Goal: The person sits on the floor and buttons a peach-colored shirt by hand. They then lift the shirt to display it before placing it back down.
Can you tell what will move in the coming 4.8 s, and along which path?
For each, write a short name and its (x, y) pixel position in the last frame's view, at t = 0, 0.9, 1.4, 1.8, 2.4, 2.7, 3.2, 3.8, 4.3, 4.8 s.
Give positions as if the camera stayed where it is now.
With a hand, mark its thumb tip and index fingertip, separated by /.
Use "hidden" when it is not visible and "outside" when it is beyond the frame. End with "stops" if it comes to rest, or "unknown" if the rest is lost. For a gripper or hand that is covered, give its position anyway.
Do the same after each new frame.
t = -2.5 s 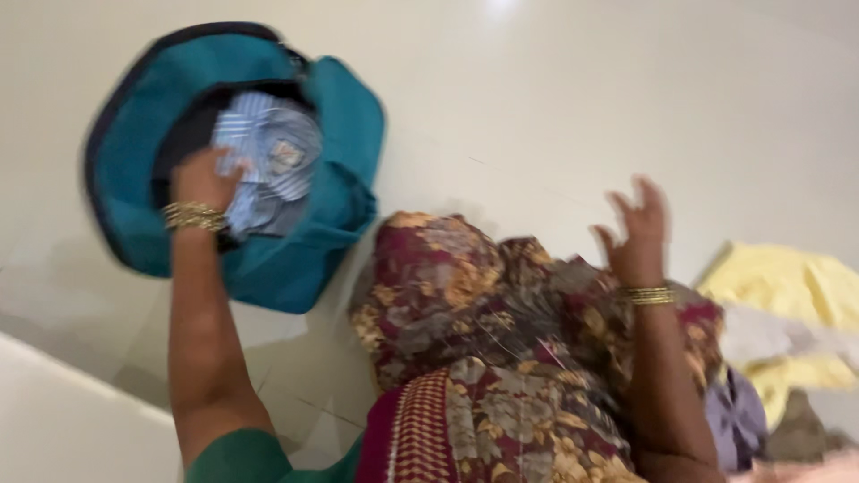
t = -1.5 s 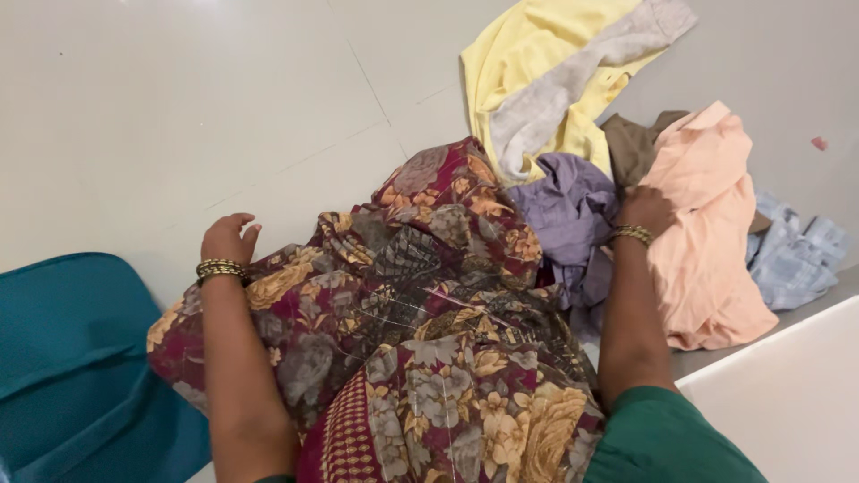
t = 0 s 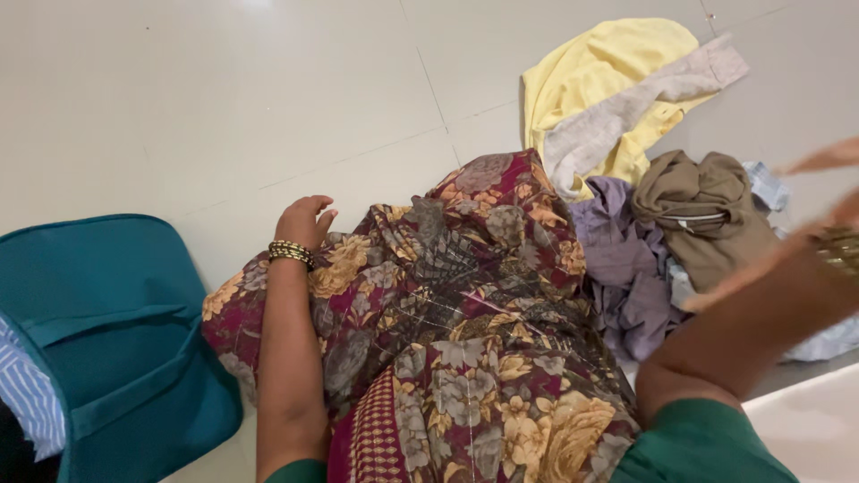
peach shirt: (819, 215) (297, 165) (282, 179) (267, 179) (168, 141) (301, 136) (296, 138) (297, 135) (289, 130) (274, 127)
yellow and grey garment: (617, 101) (614, 95) (694, 185) (671, 203) (608, 251) stops
purple garment: (620, 262) (642, 256) (642, 306) hidden hidden hidden (653, 298) stops
left hand: (335, 211)/(329, 200) (209, 182)/(203, 169) (183, 188)/(175, 172) (258, 157)/(264, 136) (253, 134)/(263, 111) (289, 138)/(278, 122) (299, 153)/(290, 149) (295, 110)/(299, 116) (305, 110)/(290, 99) (332, 113)/(302, 83)
right hand: (745, 167)/(765, 150) (565, 205)/(571, 181) (773, 240)/(793, 227) unknown

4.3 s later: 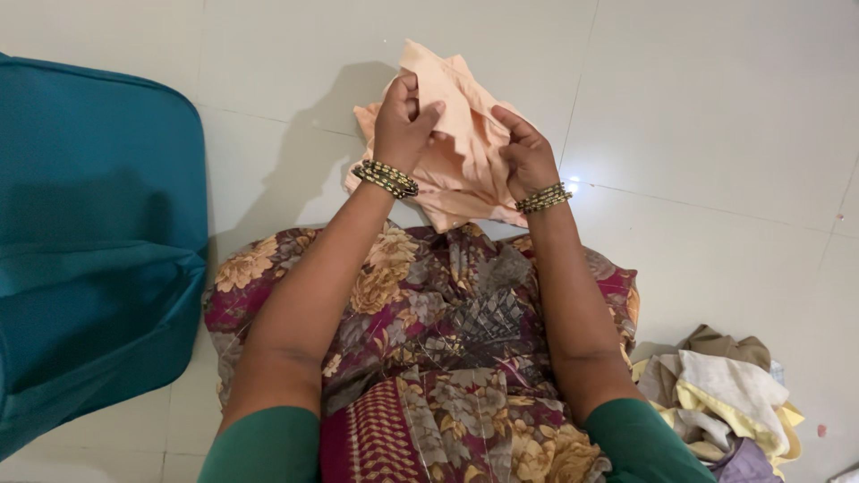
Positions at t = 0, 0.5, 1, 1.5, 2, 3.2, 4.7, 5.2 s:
peach shirt: (456, 141) (456, 140) (456, 143) (460, 139) (461, 139) (475, 143) stops
left hand: (435, 104)/(424, 86) (469, 125)/(452, 81) (474, 148)/(483, 121) (467, 137)/(470, 126) (463, 131)/(460, 125) (483, 109)/(468, 112) (483, 111)/(479, 104) (476, 114)/(478, 109)
right hand: (501, 147)/(494, 111) (477, 140)/(478, 127) (477, 149)/(470, 149) (531, 119)/(505, 116) (500, 129)/(511, 112) (506, 118)/(515, 126) (501, 118)/(496, 115) (493, 128)/(491, 124)

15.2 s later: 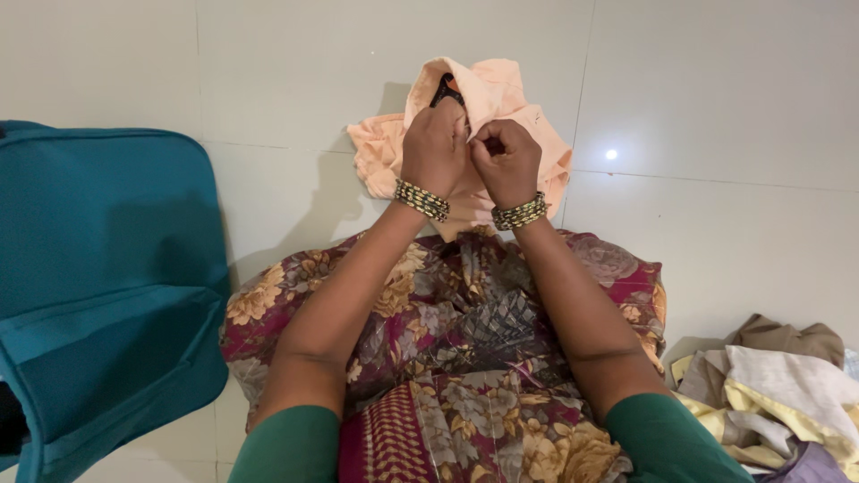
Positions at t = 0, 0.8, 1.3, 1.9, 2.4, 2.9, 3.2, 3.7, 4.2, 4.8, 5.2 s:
peach shirt: (468, 148) (468, 146) (470, 145) (469, 146) (470, 145) (472, 146) (472, 146) (471, 147) (463, 151) (465, 174) (465, 161)
left hand: (462, 120)/(457, 117) (455, 131)/(454, 128) (467, 133)/(463, 126) (472, 134)/(454, 128) (465, 125)/(448, 127) (465, 125)/(446, 126) (472, 128)/(454, 126) (468, 133)/(459, 127) (436, 116)/(432, 108) (428, 131)/(425, 127) (483, 177)/(476, 169)
right hand: (478, 139)/(483, 137) (469, 142)/(476, 138) (476, 135)/(487, 134) (483, 135)/(487, 137) (475, 136)/(484, 134) (482, 130)/(481, 134) (488, 127)/(484, 132) (492, 125)/(489, 133) (494, 131)/(502, 106) (489, 169)/(476, 160) (501, 161)/(485, 161)

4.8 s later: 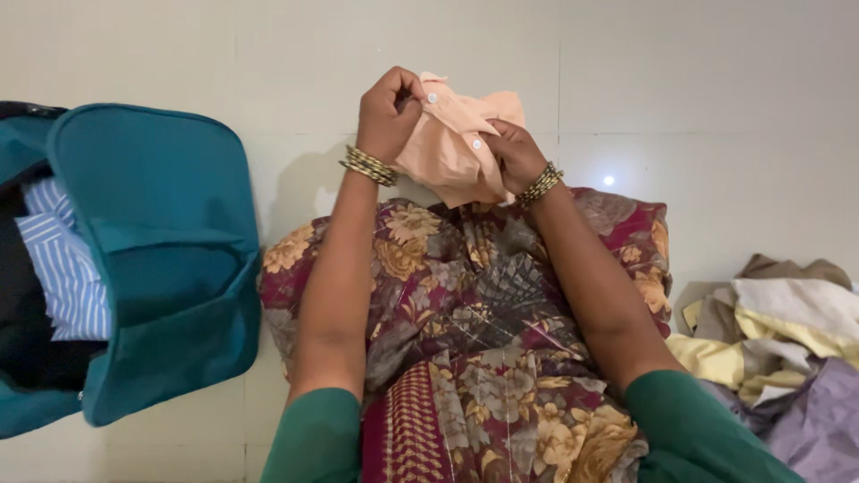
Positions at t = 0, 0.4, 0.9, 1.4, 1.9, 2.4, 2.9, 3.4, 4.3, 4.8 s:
peach shirt: (456, 141) (457, 129) (438, 113) (434, 151) (421, 150) stops
left hand: (416, 98)/(413, 93) (475, 144)/(467, 137) (445, 116)/(434, 97) (450, 126)/(445, 125) (444, 122)/(441, 121) (449, 123)/(444, 120) (451, 125)/(444, 124) (450, 121)/(448, 121) (451, 116)/(455, 117) (455, 109)/(458, 110)
right hand: (480, 135)/(467, 128) (492, 127)/(476, 129) (477, 122)/(459, 109) (487, 115)/(487, 97) (456, 136)/(462, 114) (477, 117)/(469, 101) (476, 110)/(478, 111) (463, 129)/(468, 132) (466, 118)/(464, 116) (471, 108)/(468, 108)

